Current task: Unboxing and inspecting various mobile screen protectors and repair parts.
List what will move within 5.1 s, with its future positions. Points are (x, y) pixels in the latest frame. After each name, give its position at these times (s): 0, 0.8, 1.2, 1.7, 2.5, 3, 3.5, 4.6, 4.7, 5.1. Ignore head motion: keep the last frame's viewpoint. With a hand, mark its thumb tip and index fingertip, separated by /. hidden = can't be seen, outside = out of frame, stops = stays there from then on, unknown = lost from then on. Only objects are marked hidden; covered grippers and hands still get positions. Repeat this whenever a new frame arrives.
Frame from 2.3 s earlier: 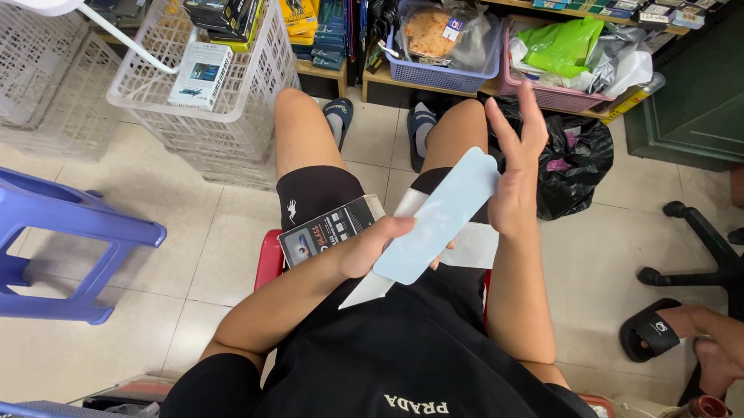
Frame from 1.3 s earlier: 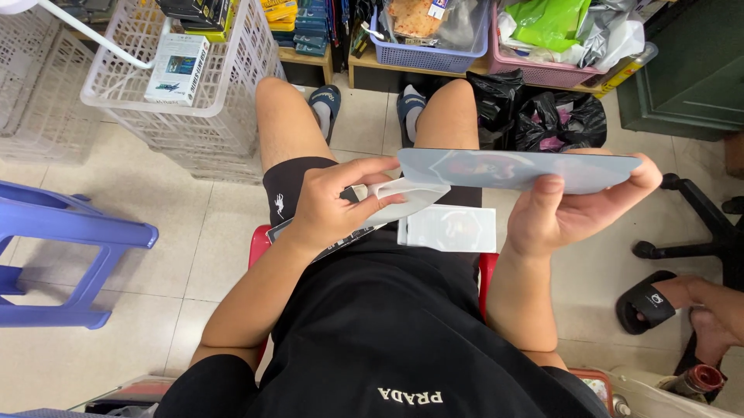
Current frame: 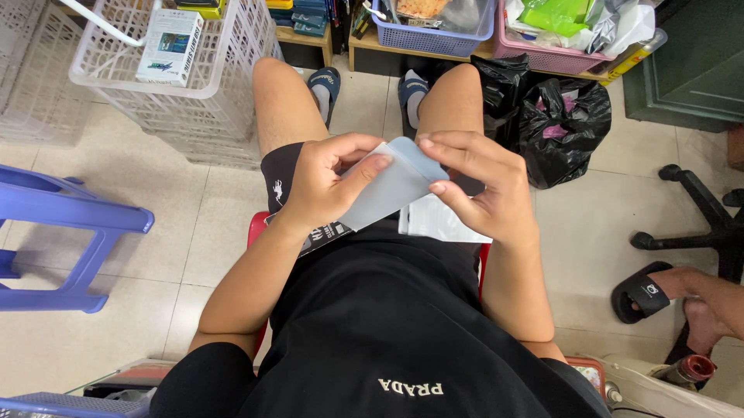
black HD Glass cardboard box: (320, 236) (335, 209) (345, 190) (357, 192) (375, 198) (351, 189) (347, 196) (276, 223) stops
white translucent sleeve: (381, 188) (428, 156) (439, 188) (446, 208) (395, 198) hidden hidden hidden hidden hidden
white translucent sleeve: (448, 221) (448, 221) (448, 221) (448, 221) (448, 221) (461, 207) (489, 200) (377, 221) (378, 224) (391, 235)
left hand: (386, 163)/(389, 152) (366, 237)/(360, 178) (375, 216)/(351, 156) (366, 209)/(354, 155) (384, 223)/(367, 158) (365, 227)/(353, 148) (361, 221)/(348, 160) (368, 258)/(408, 183) (370, 260)/(410, 193) (376, 272)/(421, 223)
right hand: (432, 177)/(430, 141) (455, 153)/(468, 139) (476, 193)/(515, 182) (481, 215)/(513, 210) (446, 259)/(455, 169) (481, 206)/(501, 170) (523, 191)/(525, 186) (404, 222)/(418, 197) (411, 223)/(426, 203) (425, 245)/(446, 217)

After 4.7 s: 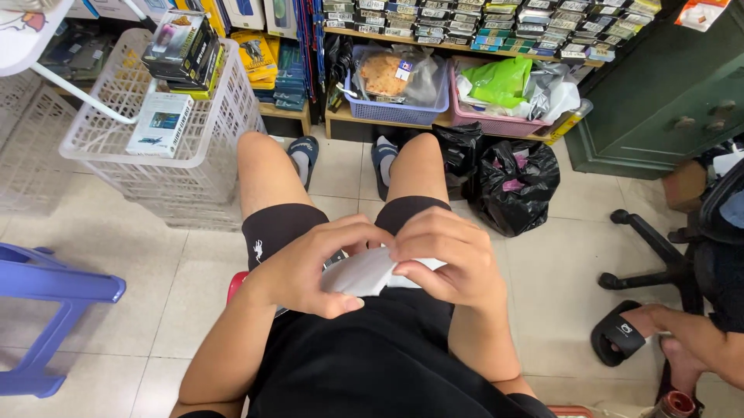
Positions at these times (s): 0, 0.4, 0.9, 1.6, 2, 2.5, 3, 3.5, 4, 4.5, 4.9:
white translucent sleeve: (358, 273) (372, 281) (360, 299) (325, 239) (363, 304) (296, 228) (300, 221) (329, 220) (347, 213) (353, 216) (364, 216)
gorilla-print screen protector: hidden hidden hidden (520, 251) (403, 290) (336, 203) (336, 204) (352, 214) (367, 235) (371, 231) (427, 204)
left hand: (352, 308)/(386, 243) (359, 320)/(398, 270) (349, 322)/(400, 286) (341, 266)/(374, 222) (373, 298)/(418, 286) (294, 202)/(363, 189) (296, 204)/(340, 200) (320, 198)/(364, 198) (351, 207)/(392, 235) (352, 208)/(390, 236) (365, 218)/(389, 220)
right hand: (388, 270)/(400, 251) (403, 290)/(419, 263) (394, 289)/(408, 275) (586, 269)/(593, 246) (430, 249)/(438, 230) (347, 351)/(317, 291) (342, 347)/(304, 289) (376, 267)/(334, 217) (425, 205)/(385, 173) (394, 209)/(409, 150) (468, 179)/(492, 149)

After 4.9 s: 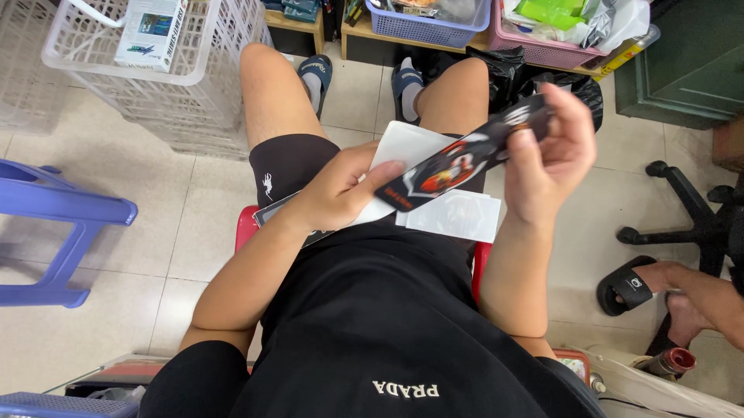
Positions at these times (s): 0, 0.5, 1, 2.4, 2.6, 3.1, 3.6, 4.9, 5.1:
black HD Glass cardboard box: (296, 218) (296, 218) (296, 218) (350, 188) (336, 175) (342, 188) (360, 196) (297, 247) (297, 247)
white translucent sleeve: (395, 166) (402, 181) (388, 176) (433, 155) (416, 167) (391, 181) hidden hidden hidden
gorilla-print screen protector: (465, 154) (550, 153) (485, 145) hidden hidden hidden hidden hidden hidden
white translucent sleeve: (453, 215) (453, 215) (453, 215) (453, 215) (453, 215) (453, 215) (454, 207) (411, 198) (400, 200)
left hand: (393, 167)/(419, 171) (397, 184)/(405, 161) (392, 164)/(395, 154) (363, 210)/(353, 143) (356, 192)/(330, 133) (362, 204)/(347, 148) (377, 229)/(373, 149) (413, 221)/(422, 193) (402, 220)/(406, 193)
right hand: (521, 128)/(558, 91) (621, 154)/(676, 137) (537, 132)/(591, 112) (487, 157)/(511, 153) (471, 172)/(504, 164) (426, 189)/(449, 158) (443, 220)/(447, 175) (446, 191)/(461, 171) (432, 193)/(444, 182)

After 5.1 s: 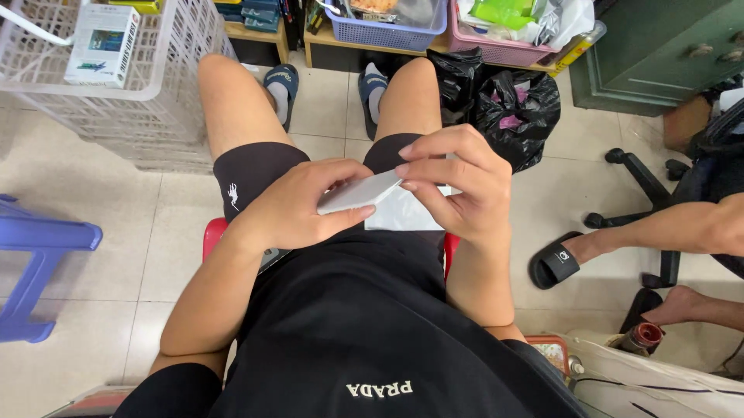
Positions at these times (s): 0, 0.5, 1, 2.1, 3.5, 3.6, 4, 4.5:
white translucent sleeve: (363, 193) (366, 204) (356, 211) (354, 198) (379, 193) (365, 192) (375, 171) (352, 185)
gorilla-print screen protector: hidden hidden hidden (377, 216) (421, 179) (403, 184) (521, 159) (489, 148)
left hand: (371, 214)/(374, 188) (366, 231)/(370, 206) (364, 234)/(359, 217) (351, 253)/(412, 208) (382, 214)/(395, 213) (376, 204)/(386, 190) (350, 173)/(354, 160) (354, 171)/(353, 158)
right hand: (396, 185)/(405, 173) (402, 202)/(408, 192) (396, 221)/(396, 209) (428, 187)/(432, 146) (417, 196)/(423, 138) (411, 189)/(413, 151) (551, 150)/(623, 126) (533, 145)/(595, 115)

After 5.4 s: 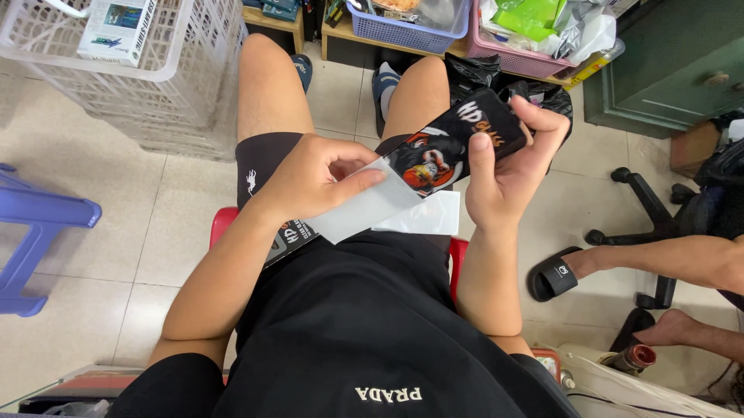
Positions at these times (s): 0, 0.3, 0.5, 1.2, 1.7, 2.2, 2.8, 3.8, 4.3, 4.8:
black HD Glass cardboard box: (293, 237) (293, 237) (293, 237) (329, 199) (319, 180) (330, 198) (350, 213) (353, 225) (344, 247) (349, 251)
white translucent sleeve: (358, 203) (363, 181) (357, 180) (394, 139) (402, 182) (390, 201) (371, 212) hidden hidden hidden
gorilla-print screen protector: (448, 149) (394, 150) hidden hidden hidden hidden hidden hidden hidden hidden
left hand: (380, 177)/(382, 168) (369, 154)/(372, 147) (367, 147)/(375, 137) (338, 223)/(337, 154) (333, 198)/(310, 149) (345, 212)/(330, 153) (359, 255)/(344, 156) (357, 265)/(354, 160) (328, 294)/(370, 183) (338, 298)/(376, 195)
right hand: (473, 136)/(510, 117) (414, 166)/(417, 139) (386, 178)/(393, 146) (436, 144)/(454, 129) (446, 192)/(472, 179) (420, 212)/(448, 159) (448, 330)/(417, 236) (369, 238)/(376, 199) (382, 282)/(374, 225) (379, 279)/(377, 235)

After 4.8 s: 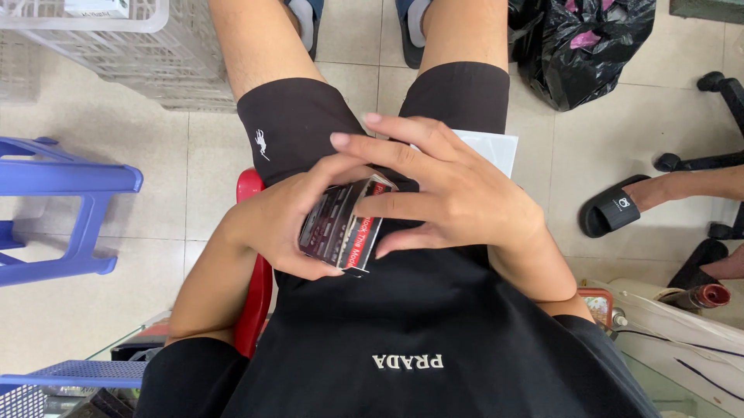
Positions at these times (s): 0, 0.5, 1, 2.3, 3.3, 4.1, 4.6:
black HD Glass cardboard box: (344, 224) (353, 230) (355, 201) (257, 228) stops
white translucent sleeve: (482, 153) (482, 153) (482, 153) (275, 153) (358, 158) (337, 124) (288, 114)
gorilla-print screen protector: hidden hidden hidden hidden (458, 155) (387, 137) (338, 99)
left hand: (338, 273)/(367, 159) (343, 276)/(383, 159) (353, 253)/(377, 151) (334, 206)/(291, 79) (350, 196)/(384, 146) (342, 136)/(425, 117) (275, 90)/(373, 67)
right hand: (376, 255)/(368, 207) (377, 241)/(385, 206) (452, 255)/(455, 200) (389, 125)/(382, 91) (542, 150)/(532, 136) (440, 157)/(447, 77) (339, 261)/(304, 202)

